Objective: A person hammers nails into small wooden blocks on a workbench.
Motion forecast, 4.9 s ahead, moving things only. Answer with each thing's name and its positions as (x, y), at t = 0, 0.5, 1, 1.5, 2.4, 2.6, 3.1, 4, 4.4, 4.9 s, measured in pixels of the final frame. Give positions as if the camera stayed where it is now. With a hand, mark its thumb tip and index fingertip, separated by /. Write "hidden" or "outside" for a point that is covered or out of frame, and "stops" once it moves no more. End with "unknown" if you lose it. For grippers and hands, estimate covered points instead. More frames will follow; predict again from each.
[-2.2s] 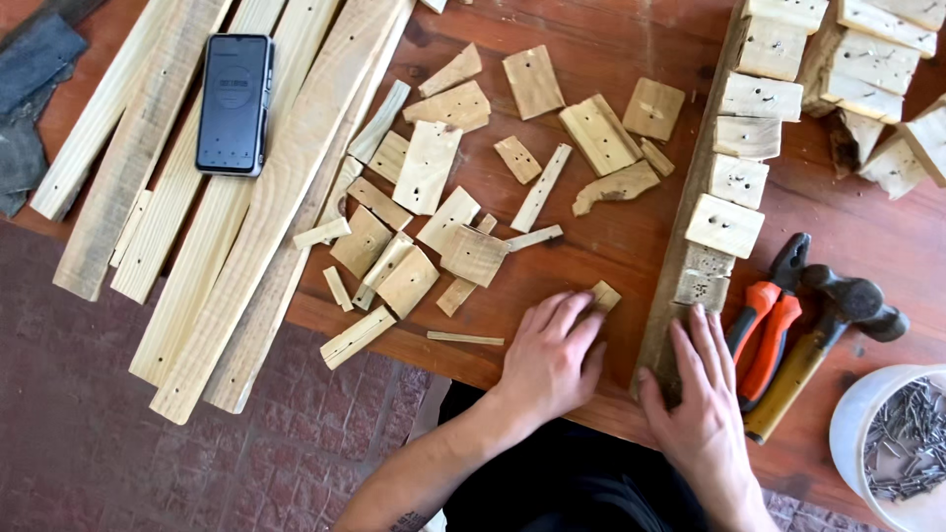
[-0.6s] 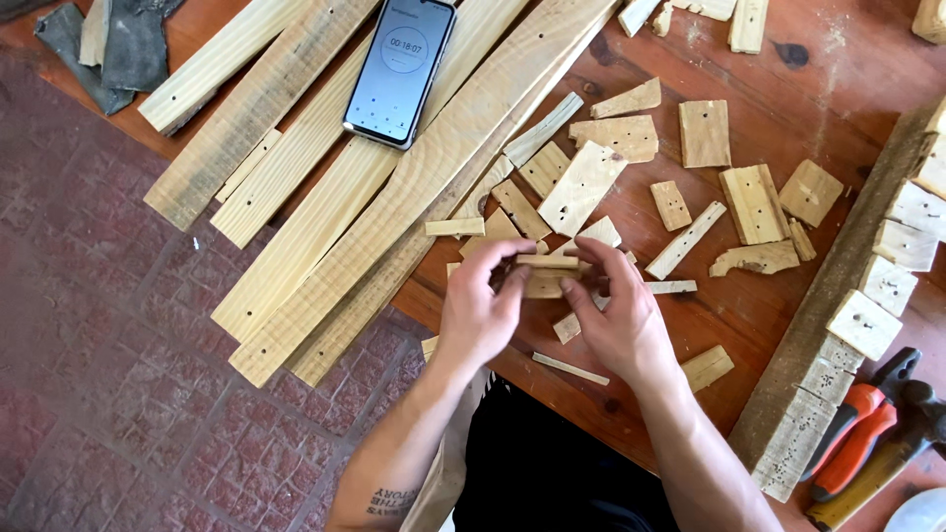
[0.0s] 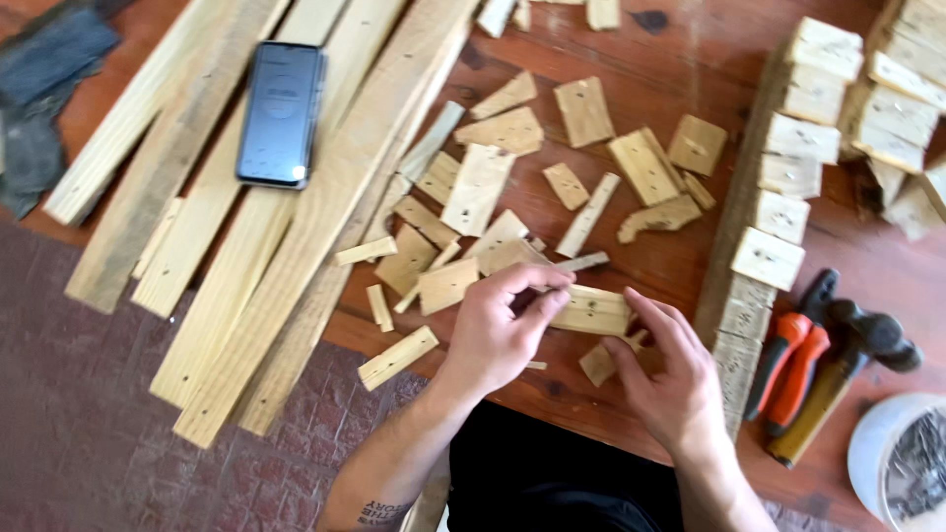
narrow wooden block with holes: (594, 310) (763, 303) (767, 311) (779, 313) stops
left hand: (568, 296)/(571, 283) (752, 340)/(757, 275) (760, 328)/(766, 285) (905, 417)/(899, 410) (853, 412)/(850, 414) (855, 414)/(851, 416) (850, 416)/(846, 418) (848, 417)/(842, 418) (848, 416)/(842, 417) (837, 418)/(830, 418)
right hand: (609, 339)/(627, 292) (763, 333)/(794, 290) (765, 337)/(793, 298) (932, 436)/outside (893, 419)/(897, 399) (909, 419)/(908, 408) (940, 431)/(933, 415) (900, 416)/(894, 409) outside/(941, 422) (888, 415)/(890, 404)

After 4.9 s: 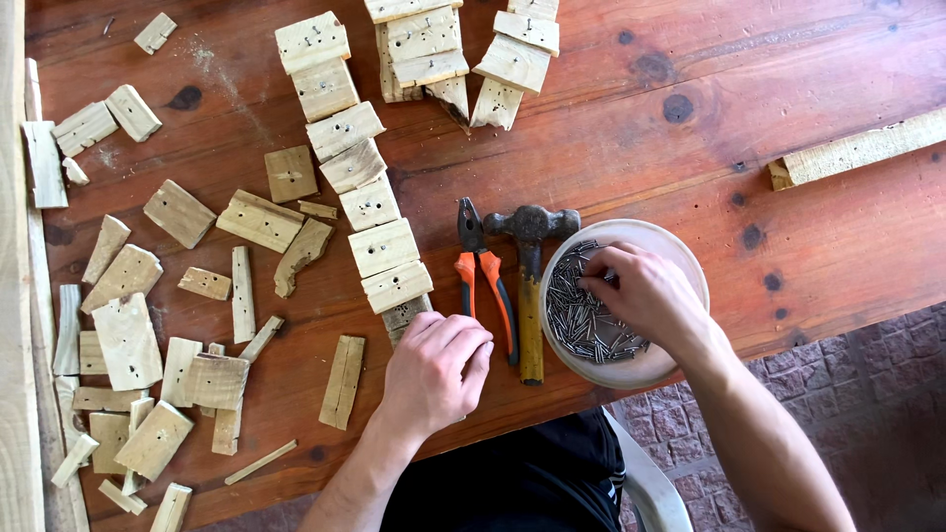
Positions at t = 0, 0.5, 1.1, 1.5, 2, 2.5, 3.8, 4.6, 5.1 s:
hammer with yellow handle: (529, 287) (529, 287) (529, 287) (529, 287) (521, 275) (530, 274) (466, 298) stops
small steel nail: hidden (477, 328) (371, 281) hidden hidden hidden hidden hidden hidden
left hand: (487, 342)/(489, 343) (473, 335)/(477, 321) (362, 288)/(365, 280) (380, 282)/(388, 274) (379, 283)/(391, 283) (384, 283)/(389, 275) (388, 288)/(389, 284) (399, 309)/(399, 302) (400, 324)/(393, 287)
right hand: (584, 284)/(586, 271) (486, 332)/(496, 328) (478, 356)/(497, 300) (507, 320)/(521, 270) (511, 280)/(528, 251) (517, 264)/(529, 237) (427, 308)/(464, 317) (430, 299)/(461, 318) (428, 302)/(457, 312)

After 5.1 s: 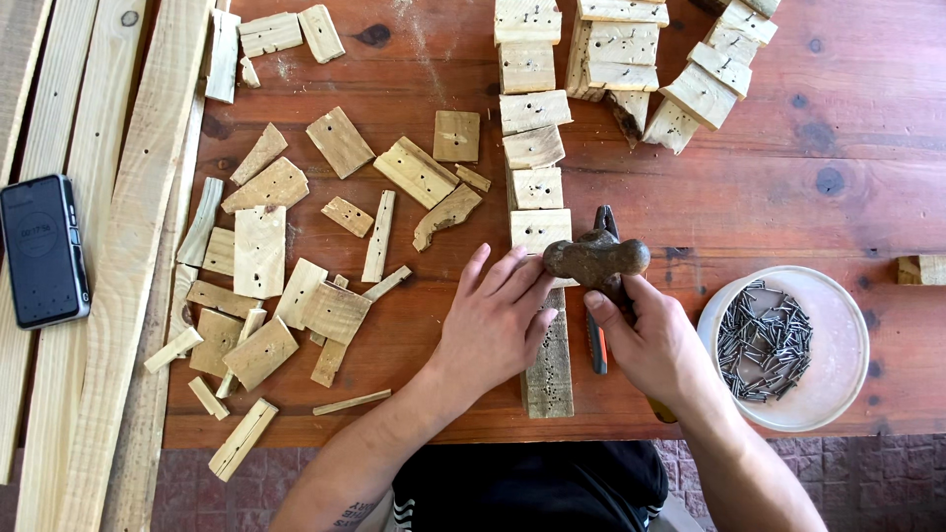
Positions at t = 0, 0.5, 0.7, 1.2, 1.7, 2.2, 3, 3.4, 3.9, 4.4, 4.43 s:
hammer with yellow handle: (622, 299) (616, 301) (617, 303) (614, 305) (611, 307) (611, 301) (618, 304) (648, 317) (690, 280) (667, 281) (665, 282)
left hand: (555, 310)/(556, 273) (556, 316)/(553, 272) (558, 316)/(553, 274) (556, 317)/(554, 270) (552, 349)/(555, 293) (550, 350)/(551, 290) (547, 351)/(551, 296) (550, 349)/(554, 295) (546, 346)/(552, 288) (540, 338)/(550, 295) (540, 338)/(550, 295)
right hand: (592, 297)/(609, 314) (587, 302)/(603, 313) (592, 307)/(603, 311) (586, 312)/(599, 311) (576, 304)/(598, 313) (580, 302)/(596, 302) (597, 300)/(614, 318) (618, 314)/(631, 316) (677, 284)/(710, 249) (655, 286)/(687, 247) (654, 286)/(687, 246)

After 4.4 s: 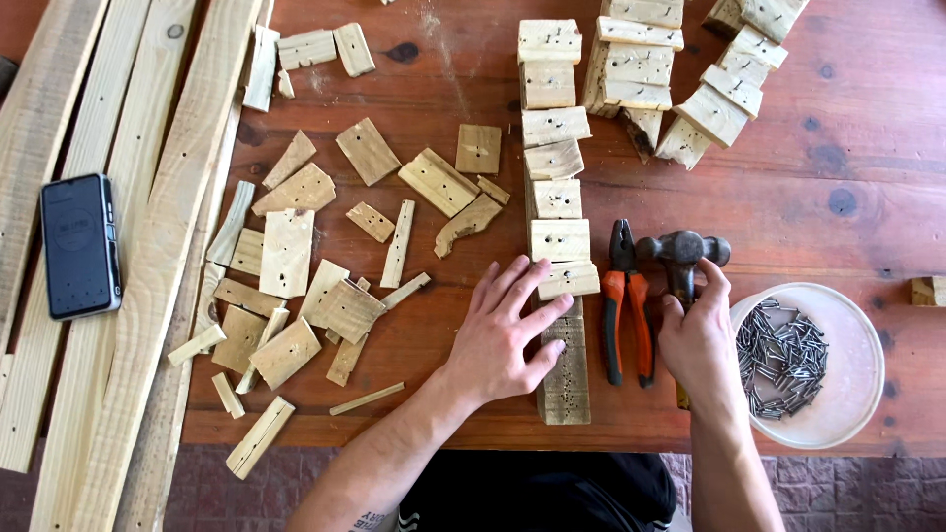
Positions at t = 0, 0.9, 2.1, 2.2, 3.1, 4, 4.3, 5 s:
pale rectangular wooden block: (325, 291) (325, 291) (325, 291) (325, 291) (333, 290) (453, 343) (545, 323) (563, 326)
left hand: (560, 346)/(571, 303) (516, 313)/(522, 273) (507, 306)/(510, 275) (498, 312)/(500, 285) (325, 329)/(303, 296) (412, 351)/(402, 350) (498, 346)/(498, 319) (582, 356)/(576, 327)
right hand: (672, 299)/(705, 261) (530, 306)/(531, 275) (521, 307)/(520, 276) (520, 310)/(519, 282) (436, 332)/(434, 319) (460, 352)/(454, 320) (566, 324)/(563, 310) (721, 363)/(745, 342)

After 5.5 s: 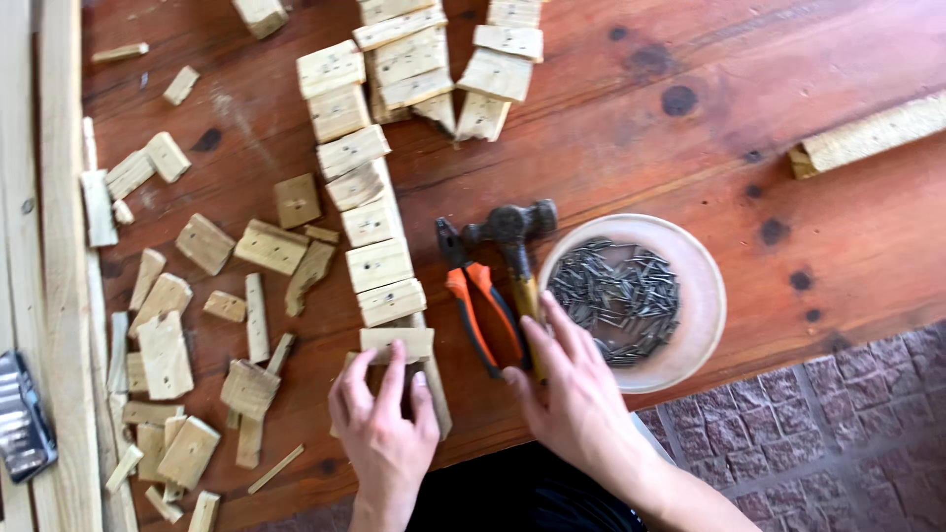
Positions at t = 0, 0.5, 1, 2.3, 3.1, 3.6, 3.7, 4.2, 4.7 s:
pale rectangular wooden block: (396, 344) (400, 335) (400, 336) (367, 348) (378, 335) (391, 334) (393, 336) (393, 333) (386, 343)
hammer with yellow handle: (522, 281) (522, 281) (522, 281) (522, 281) (522, 281) (522, 281) (522, 281) (492, 261) (442, 373)
left hand: (415, 376)/(400, 342) (422, 367)/(404, 335) (423, 367)/(405, 336) (427, 397)/(397, 356) (400, 344)/(392, 341) stops
right hand: (511, 372)/(528, 316) (600, 325)/(591, 293) (590, 314)/(601, 319) (388, 336)/(382, 337) (410, 344)/(406, 332) (487, 275)/(508, 202) (494, 271)/(513, 194) (471, 226)/(491, 189) (428, 379)/(420, 303)

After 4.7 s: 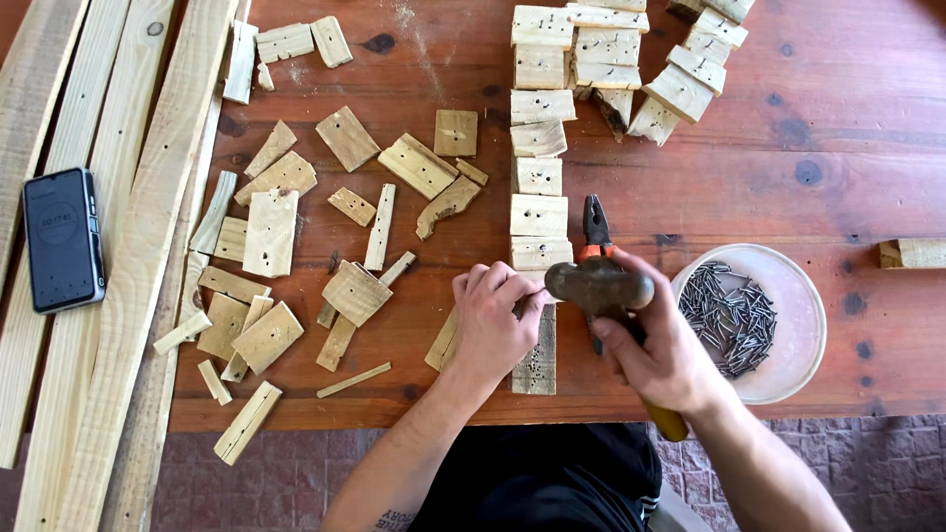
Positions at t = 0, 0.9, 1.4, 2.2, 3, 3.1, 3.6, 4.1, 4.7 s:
pale rectangular wooden block: (538, 288) (536, 284) (534, 285) (528, 285) (556, 280) (556, 281) (546, 283) stops
hammer with yellow handle: (622, 325) (610, 337) (624, 340) (590, 341) (662, 263) (656, 254) (639, 248) (646, 268) (646, 268)
left hand: (539, 295)/(538, 296) (536, 308)/(539, 297) (524, 307)/(523, 282) (529, 308)/(525, 276) (554, 288)/(549, 285) (554, 286)/(548, 287) (543, 296)/(547, 284) (474, 356)/(437, 321) (432, 343)/(415, 315)
right hand: (602, 327)/(620, 257) (579, 327)/(593, 254) (594, 335)/(607, 263) (563, 331)/(580, 267) (645, 265)/(673, 217) (644, 263)/(672, 213) (625, 257)/(646, 219) (523, 319)/(520, 308) (464, 336)/(461, 330)

